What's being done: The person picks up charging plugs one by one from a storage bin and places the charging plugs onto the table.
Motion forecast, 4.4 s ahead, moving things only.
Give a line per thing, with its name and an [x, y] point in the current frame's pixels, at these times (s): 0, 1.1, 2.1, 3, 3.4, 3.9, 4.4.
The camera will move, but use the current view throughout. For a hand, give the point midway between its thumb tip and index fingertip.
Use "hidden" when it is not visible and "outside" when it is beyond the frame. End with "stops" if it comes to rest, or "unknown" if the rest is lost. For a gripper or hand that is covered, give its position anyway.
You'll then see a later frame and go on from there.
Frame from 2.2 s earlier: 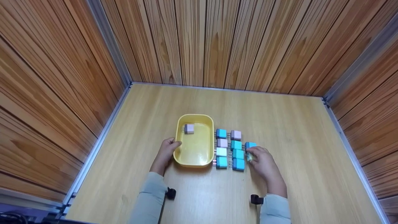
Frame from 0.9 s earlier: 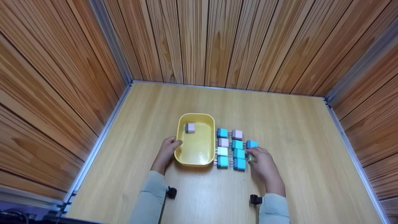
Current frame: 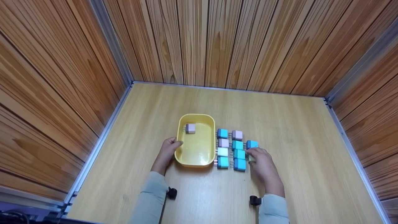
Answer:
right hand: [252, 157] [253, 156] [247, 150] [223, 144] [217, 141] [211, 137] [202, 135]

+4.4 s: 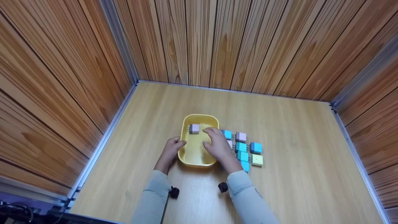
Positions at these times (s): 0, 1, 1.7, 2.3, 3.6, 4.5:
right hand: [206, 136] [200, 135] [198, 133] [196, 129] stops

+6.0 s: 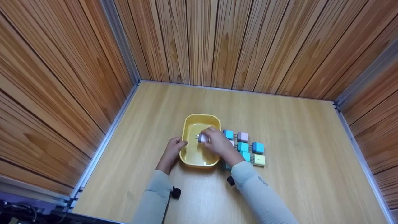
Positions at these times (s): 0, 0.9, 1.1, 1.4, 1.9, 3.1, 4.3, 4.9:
pink charging plug: [203, 138] [207, 144] [208, 145] [210, 147] [216, 150] [232, 154] [247, 160] [253, 162]
right hand: [205, 138] [208, 144] [209, 145] [211, 147] [218, 149] [232, 154] [249, 160] [254, 161]

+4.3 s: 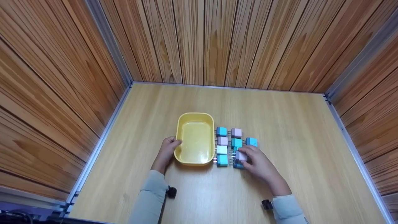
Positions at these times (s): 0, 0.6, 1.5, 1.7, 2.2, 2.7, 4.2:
pink charging plug: [241, 156] [247, 157] [253, 160] [254, 161] [256, 164] stops
right hand: [243, 155] [248, 156] [254, 159] [255, 160] [257, 163] stops

